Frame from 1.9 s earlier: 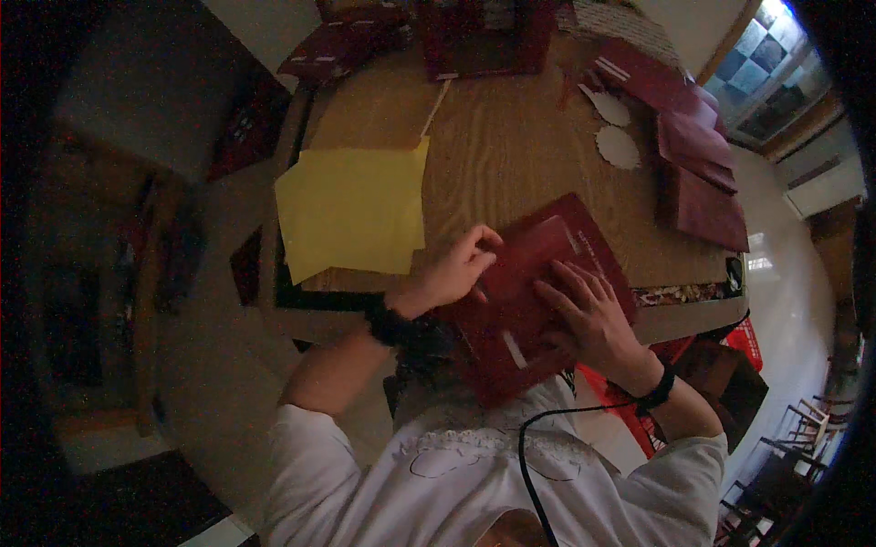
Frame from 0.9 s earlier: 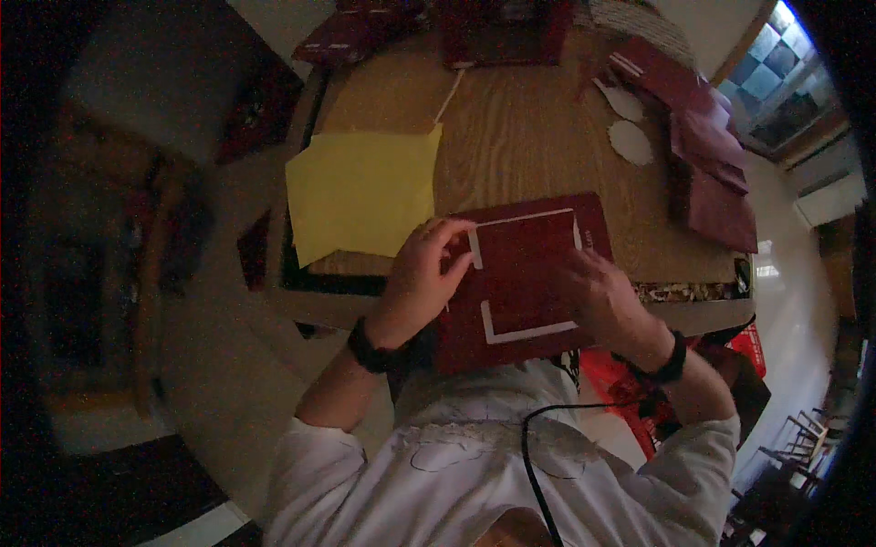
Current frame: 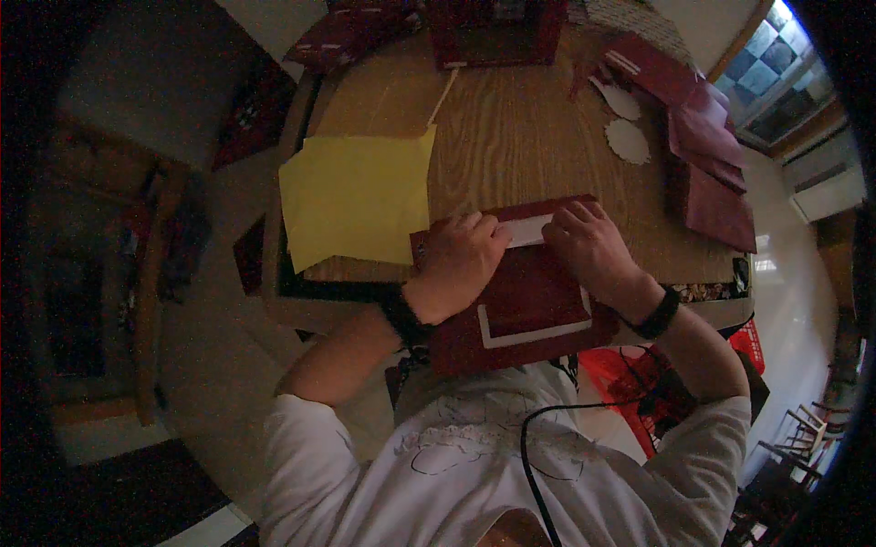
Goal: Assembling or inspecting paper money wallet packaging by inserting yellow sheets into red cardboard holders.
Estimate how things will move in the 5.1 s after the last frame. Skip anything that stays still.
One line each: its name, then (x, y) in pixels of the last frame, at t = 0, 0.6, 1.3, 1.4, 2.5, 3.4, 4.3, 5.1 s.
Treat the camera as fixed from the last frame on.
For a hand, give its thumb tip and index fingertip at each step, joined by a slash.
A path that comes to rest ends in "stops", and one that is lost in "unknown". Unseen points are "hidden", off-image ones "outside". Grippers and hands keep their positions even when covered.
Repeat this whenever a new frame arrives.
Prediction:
red cardboard money wallet package: (524, 284) (523, 291) (521, 301) (524, 302) (509, 288) (515, 292) (510, 293) (505, 292)
left hand: (493, 247)/(497, 234) (495, 250)/(498, 236) (481, 266)/(487, 248) (477, 274)/(479, 252) (459, 301)/(467, 275) (461, 302)/(459, 266) (492, 303)/(508, 265) (496, 352)/(498, 294)
right hand: (558, 246)/(543, 225) (554, 246)/(553, 238) (554, 263)/(548, 245) (554, 263)/(549, 247) (537, 325)/(522, 255) (529, 327)/(523, 266) (536, 340)/(522, 291) (522, 348)/(518, 293)

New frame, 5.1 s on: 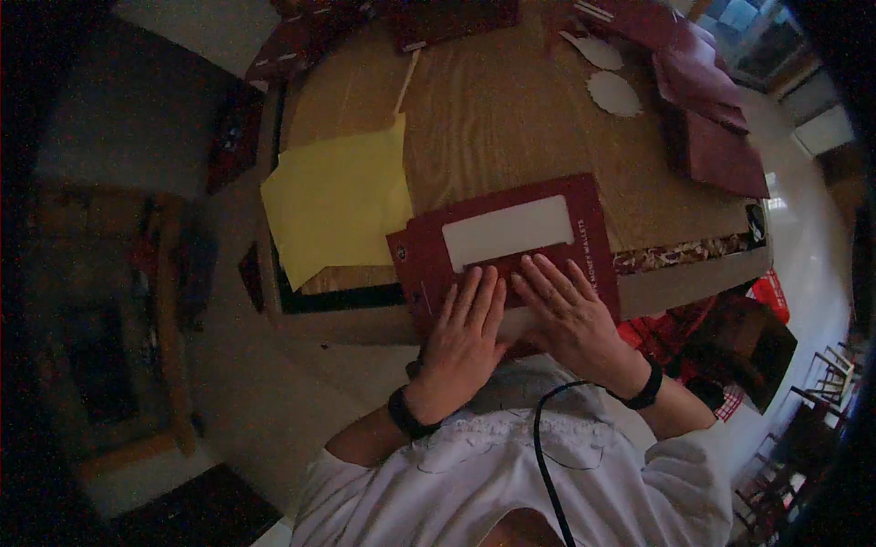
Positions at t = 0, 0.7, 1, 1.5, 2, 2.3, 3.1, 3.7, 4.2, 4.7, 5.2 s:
red cardboard money wallet package: (506, 272) (509, 276) (512, 272) (511, 274) (514, 274) (511, 256) (531, 252) (533, 274) (516, 292) (513, 297) (518, 299)
left hand: (506, 336)/(498, 276) (469, 311)/(490, 280) (483, 306)/(509, 270) (505, 315)/(530, 276) (470, 246)/(470, 225) (448, 297)/(445, 284) (456, 235)/(455, 190) (471, 240)/(479, 188) (461, 270)/(452, 228) (465, 285)/(457, 241) (473, 291)/(471, 250)
right hand: (532, 329)/(519, 273) (555, 338)/(532, 299) (556, 334)/(536, 298) (567, 317)/(552, 275) (563, 317)/(550, 270) (551, 295)/(547, 241) (540, 320)/(512, 277) (546, 269)/(520, 223) (528, 251)/(522, 211) (523, 271)/(514, 227) (532, 272)/(526, 241)

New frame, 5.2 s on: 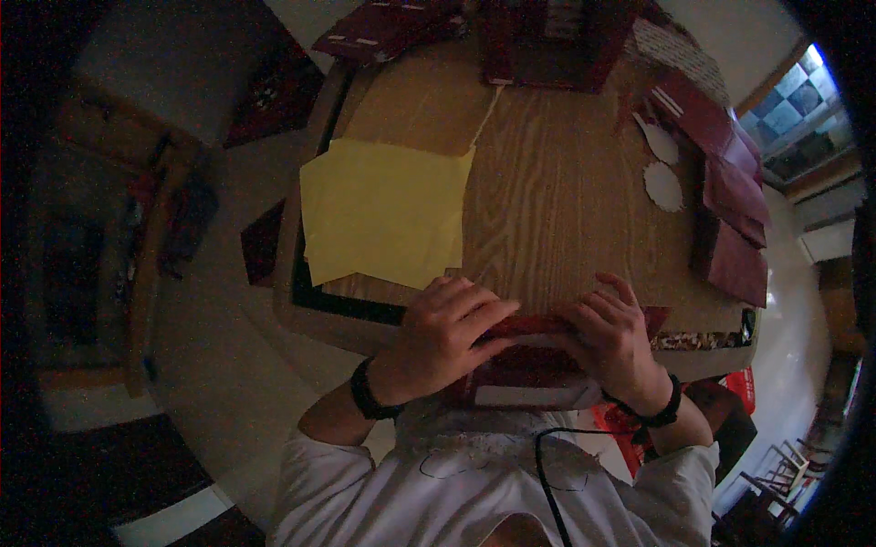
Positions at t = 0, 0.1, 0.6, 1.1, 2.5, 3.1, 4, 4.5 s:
red cardboard money wallet package: (541, 358) (540, 361) (527, 357) (519, 355) (510, 364) (509, 363) (533, 312) (565, 291)
left hand: (503, 342)/(513, 307) (511, 341)/(522, 308) (477, 343)/(490, 286) (523, 327)/(543, 281) (454, 334)/(460, 316) (502, 331)/(501, 321) (476, 280)/(449, 214) (511, 316)/(499, 272)
right hand: (556, 336)/(560, 308) (556, 335)/(559, 310) (589, 323)/(592, 297) (576, 336)/(575, 290) (610, 342)/(604, 316) (592, 347)/(591, 313) (606, 344)/(616, 293) (652, 345)/(644, 286)

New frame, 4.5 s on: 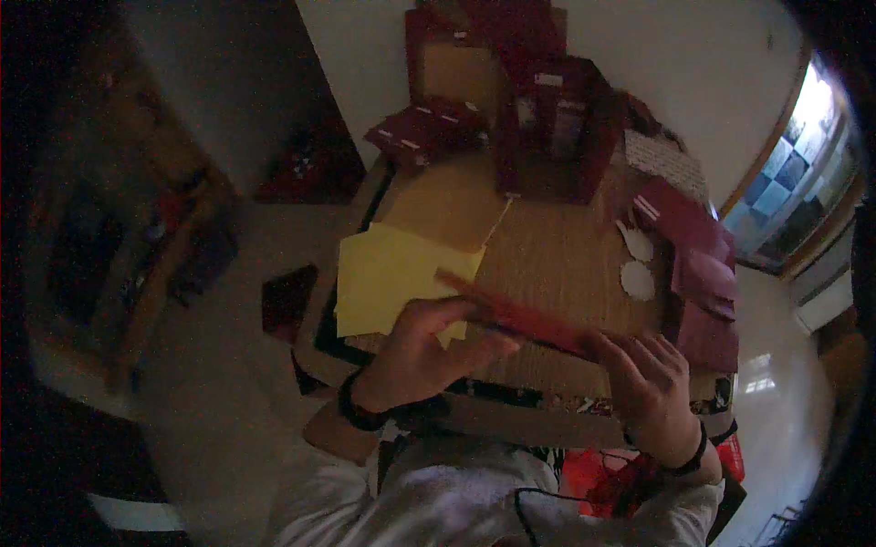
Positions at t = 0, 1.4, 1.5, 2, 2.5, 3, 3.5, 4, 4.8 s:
red cardboard money wallet package: (537, 328) (511, 314) (518, 314) (529, 363) (533, 368) (536, 374) (566, 340) (518, 350) (548, 335)
left hand: (501, 336)/(495, 308) (483, 358)/(480, 323) (478, 359)/(456, 321) (499, 367)/(500, 352) (484, 351)/(480, 342) (518, 363)/(519, 346) (424, 311)/(421, 288) (435, 327)/(422, 296) (473, 355)/(482, 304)
right hand: (607, 377)/(594, 329) (563, 350)/(558, 319) (565, 347)/(556, 322) (558, 372)/(555, 354) (595, 370)/(593, 353) (590, 375)/(587, 358) (671, 365)/(666, 367) (592, 399)/(585, 405) (625, 356)/(620, 338)

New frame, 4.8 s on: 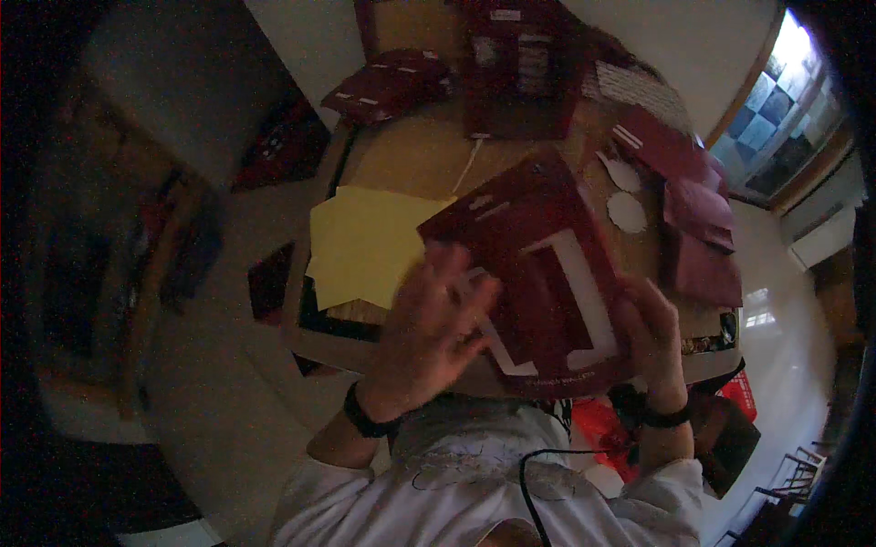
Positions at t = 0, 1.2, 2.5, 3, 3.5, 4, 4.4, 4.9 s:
red cardboard money wallet package: (534, 280) (513, 362) (505, 370) (505, 363) (505, 364) (512, 365) (510, 369) (508, 372)
left hand: (453, 312)/(453, 255) (449, 355)/(430, 297) (442, 321)/(448, 303) (437, 307)/(439, 300) (445, 304)/(447, 278) (464, 302)/(464, 287) (486, 305)/(483, 296) (501, 310)/(500, 302)
right hand: (622, 297)/(614, 276) (569, 340)/(590, 294) (587, 315)/(589, 315) (593, 315)/(591, 308) (587, 315)/(580, 297) (552, 316)/(544, 295) (550, 335)/(536, 307) (552, 345)/(533, 310)

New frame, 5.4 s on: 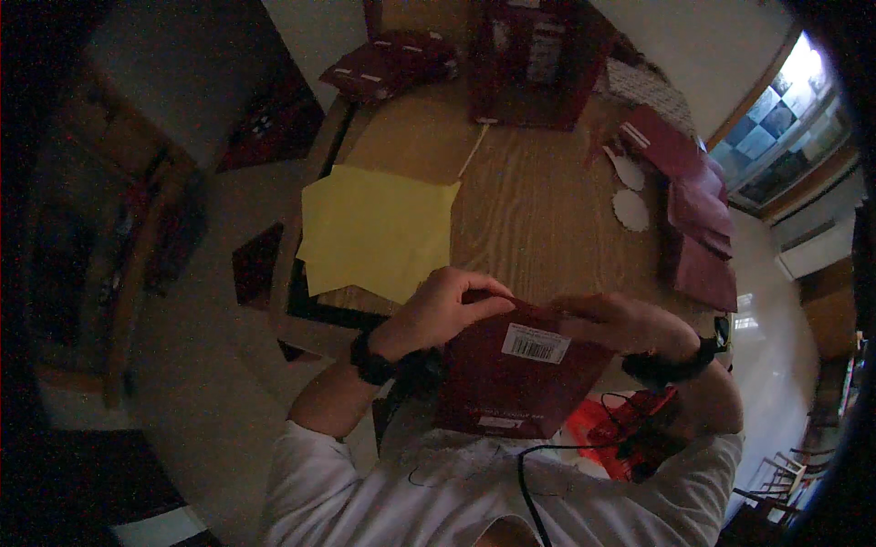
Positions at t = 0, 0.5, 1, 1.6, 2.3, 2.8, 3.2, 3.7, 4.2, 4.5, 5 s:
left hand: (506, 307)/(505, 299) (503, 301)/(501, 295) (498, 297)/(495, 293) (497, 303)/(500, 292) (498, 305)/(496, 298) (506, 302)/(500, 289) (536, 313)/(527, 303) (532, 314)/(528, 301) (536, 320)/(527, 304) (525, 315)/(520, 304) (522, 320)/(515, 308)
right hand: (563, 327)/(547, 311) (583, 325)/(573, 298) (593, 310)/(587, 301) (590, 317)/(582, 300) (588, 322)/(572, 304) (581, 316)/(569, 300) (578, 320)/(564, 301) (578, 322)/(565, 305) (572, 323)/(561, 312) (574, 323)/(562, 312) (564, 326)/(553, 317)

